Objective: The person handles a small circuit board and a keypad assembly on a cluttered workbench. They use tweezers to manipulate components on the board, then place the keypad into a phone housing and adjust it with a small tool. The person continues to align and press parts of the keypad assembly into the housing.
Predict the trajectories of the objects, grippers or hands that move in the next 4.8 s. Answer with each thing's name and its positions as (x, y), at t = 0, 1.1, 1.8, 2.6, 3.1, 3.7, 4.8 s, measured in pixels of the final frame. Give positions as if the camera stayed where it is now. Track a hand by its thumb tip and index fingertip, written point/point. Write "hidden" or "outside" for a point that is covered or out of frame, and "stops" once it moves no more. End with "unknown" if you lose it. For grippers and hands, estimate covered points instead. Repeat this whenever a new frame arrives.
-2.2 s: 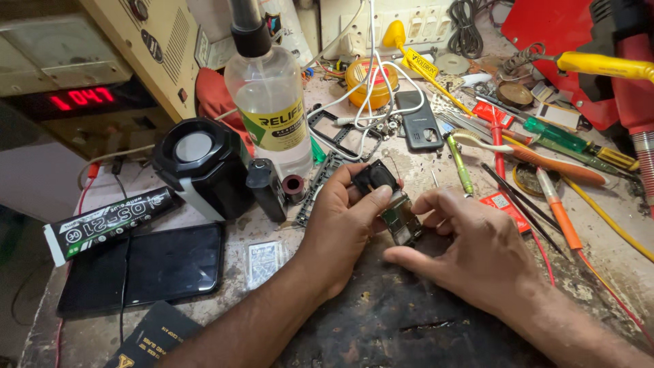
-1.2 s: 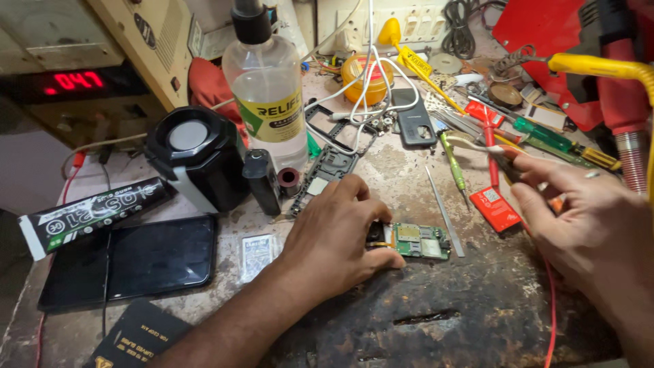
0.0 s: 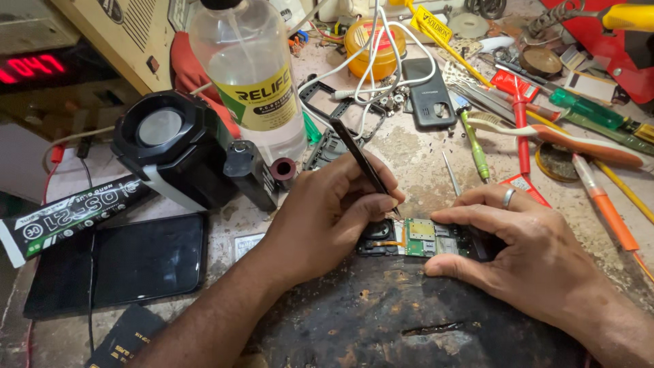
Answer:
dark metal tweezers: (364, 166) (371, 171) (372, 174) (370, 172) (371, 174) (370, 173) (381, 191)
left hand: (387, 203)/(389, 189) (392, 206)/(393, 193) (392, 209)/(396, 195) (390, 207)/(392, 193) (392, 207)/(393, 194) (391, 206)/(393, 192) (393, 217)/(396, 204)

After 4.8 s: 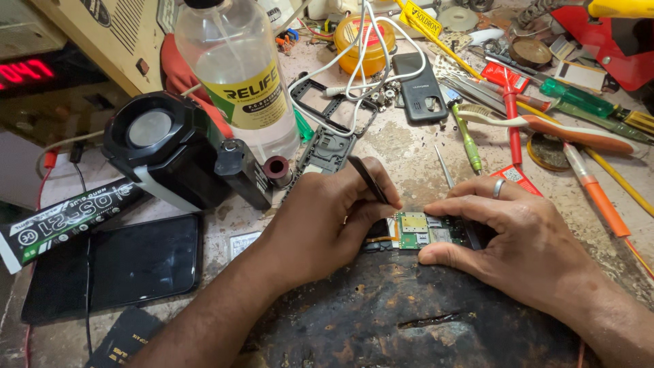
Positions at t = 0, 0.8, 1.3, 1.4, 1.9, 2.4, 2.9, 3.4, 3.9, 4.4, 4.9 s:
dark metal tweezers: (371, 184) (363, 169) (369, 177) (367, 176) (371, 176) (372, 177) (369, 175) (369, 173) (372, 180) (366, 171) (400, 154)
left hand: (386, 211)/(389, 198) (386, 202)/(385, 189) (388, 203)/(387, 189) (388, 203)/(387, 188) (391, 209)/(392, 193) (391, 210)/(390, 194) (389, 208)/(390, 192) (389, 208)/(390, 191) (389, 211)/(388, 194) (395, 206)/(395, 188) (392, 200)/(391, 175)
right hand: (426, 261)/(432, 211) (427, 261)/(433, 211) (427, 263)/(433, 212) (426, 262)/(432, 211) (427, 264)/(433, 211) (428, 263)/(434, 212) (428, 262)/(433, 212) (428, 262)/(434, 211) (427, 262)/(433, 211) (514, 180)/(504, 164) (477, 245)/(477, 215)

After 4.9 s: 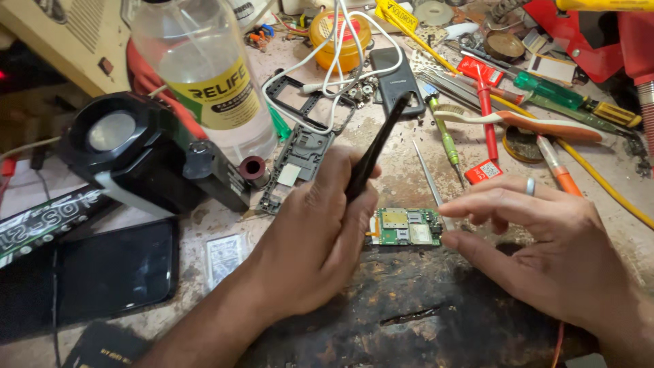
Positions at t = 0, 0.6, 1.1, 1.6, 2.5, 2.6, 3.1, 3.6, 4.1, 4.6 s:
small phone circuit board with screen: (396, 227) (379, 228) (379, 226) (381, 224) (364, 201) (364, 200) (390, 237) (414, 237) (395, 225) (391, 222)
dark metal tweezers: (374, 151) (373, 189) (366, 188) (368, 186) (356, 164) (353, 159) (394, 153) (565, 231) (560, 224) (542, 237)
left hand: (367, 198)/(366, 173) (360, 268)/(351, 192) (362, 265)/(350, 191) (360, 253)/(343, 189) (367, 222)/(345, 161) (354, 213)/(336, 162) (369, 194)/(375, 188) (415, 268)/(431, 207) (401, 251)/(402, 204) (401, 248)/(388, 203)
right hand: (456, 239)/(455, 210) (389, 254)/(385, 207) (389, 256)/(365, 205) (388, 251)/(373, 201) (388, 208)/(381, 195) (383, 213)/(379, 199) (464, 199)/(451, 167) (540, 230)/(531, 220) (481, 230)/(485, 209) (464, 236)/(471, 223)

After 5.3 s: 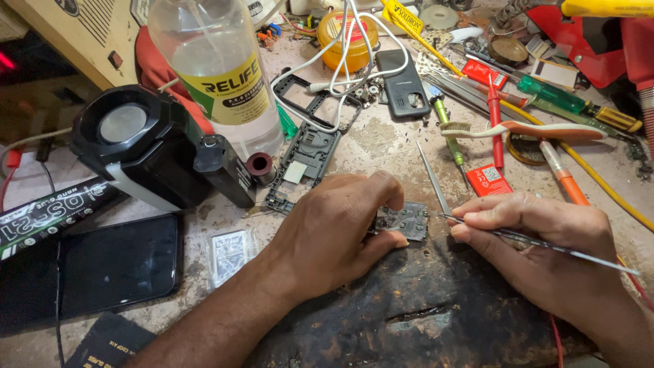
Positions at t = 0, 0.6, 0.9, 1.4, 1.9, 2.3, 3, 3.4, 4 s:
small phone circuit board with screen: (395, 221) (397, 220) (396, 221) (397, 221) (398, 223) (389, 221) (376, 218) (373, 220) (378, 218)
dark metal tweezers: (536, 243) (543, 260) (538, 258) (537, 260) (548, 262) (575, 215) (431, 196) (404, 220) (404, 220)
left hand: (405, 244)/(394, 203) (403, 243)/(389, 204) (404, 244)/(392, 204) (404, 242)/(392, 202) (404, 245)/(393, 205) (402, 248)/(396, 194) (366, 250)/(363, 153) (360, 245)/(368, 155) (358, 243)/(387, 149)
right hand: (462, 236)/(467, 223) (463, 249)/(474, 236) (460, 252)/(468, 237) (458, 250)/(471, 239) (462, 249)/(472, 236) (494, 203)/(511, 183) (452, 199)/(468, 175) (411, 267)/(415, 174) (419, 247)/(432, 173)

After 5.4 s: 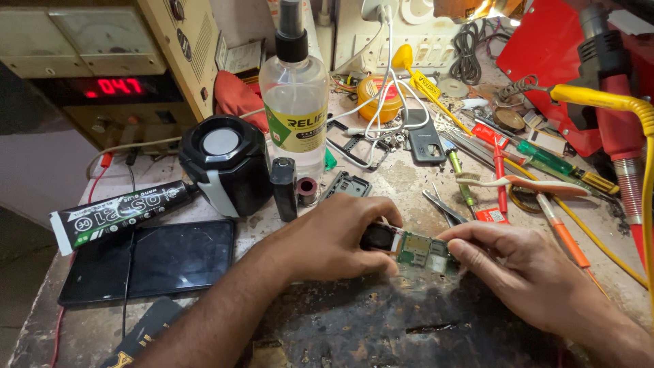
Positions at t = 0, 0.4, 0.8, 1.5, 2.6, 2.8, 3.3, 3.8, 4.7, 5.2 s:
small phone circuit board with screen: (407, 246) (413, 256) (410, 257) (418, 250) (423, 266) (423, 266) (417, 268) (460, 127) (458, 143) (458, 143)
black phone front housing frame: (357, 145) (357, 145) (357, 145) (357, 145) (357, 145) (357, 145) (357, 145) (357, 145) (415, 194) (401, 258)
left hand: (396, 276)/(394, 228) (386, 297)/(400, 220) (382, 282)/(402, 219) (402, 268)/(405, 189) (364, 212)/(363, 205) (368, 210)/(370, 203) (387, 202)/(380, 189) (387, 209)/(381, 197) (364, 208)/(365, 202) (374, 212)/(373, 200)
right hand: (456, 253)/(447, 244) (459, 262)/(453, 248) (441, 266)/(442, 243) (407, 274)/(411, 226) (386, 169)/(384, 151) (408, 265)/(412, 221) (414, 291)/(405, 240) (455, 136)/(471, 117) (458, 206)/(454, 196) (434, 177)/(441, 169)

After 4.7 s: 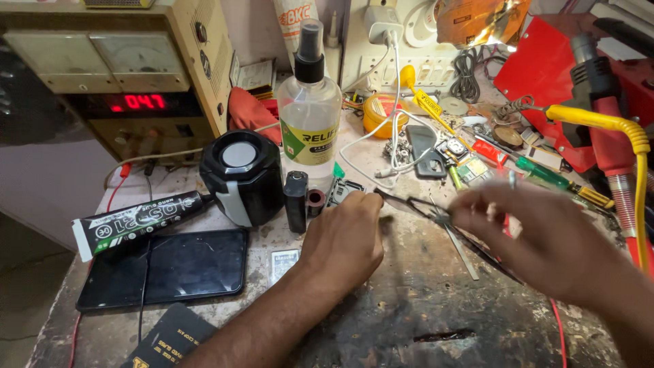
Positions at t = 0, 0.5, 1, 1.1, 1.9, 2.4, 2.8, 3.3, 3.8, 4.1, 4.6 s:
black phone front housing frame: (421, 210) (409, 270) (409, 270) (409, 270) (409, 270) (409, 270) (409, 270) (407, 275) (420, 232) (422, 229) (426, 222)
square rubber keypad: hidden hidden hidden hidden (416, 153) (421, 148) (456, 142) (462, 267) (429, 262) (432, 260) (491, 240)
dark gray phone back cover: (425, 151) (425, 151) (420, 147) (439, 125) (474, 147) stops
white charging cable: (388, 143) (388, 143) (400, 130) (398, 133) (390, 148) stops
left hand: (372, 222)/(372, 216) (381, 226)/(380, 215) (392, 238)/(381, 225) (390, 237)/(381, 225) (376, 237)/(383, 224) (381, 222)/(388, 205) (391, 242)/(391, 207) (415, 346)/(415, 202) (428, 306)/(432, 171) (429, 303)/(430, 168) (446, 297)/(411, 154)
right hand: (462, 221)/(458, 212) (437, 193)/(445, 186) (453, 140)/(454, 136) (471, 115)/(471, 109) (429, 165)/(430, 159) (416, 160)/(426, 133) (455, 158)/(467, 116) (480, 273)/(466, 240) (450, 275)/(458, 253) (451, 271)/(459, 251) (520, 249)/(509, 226)

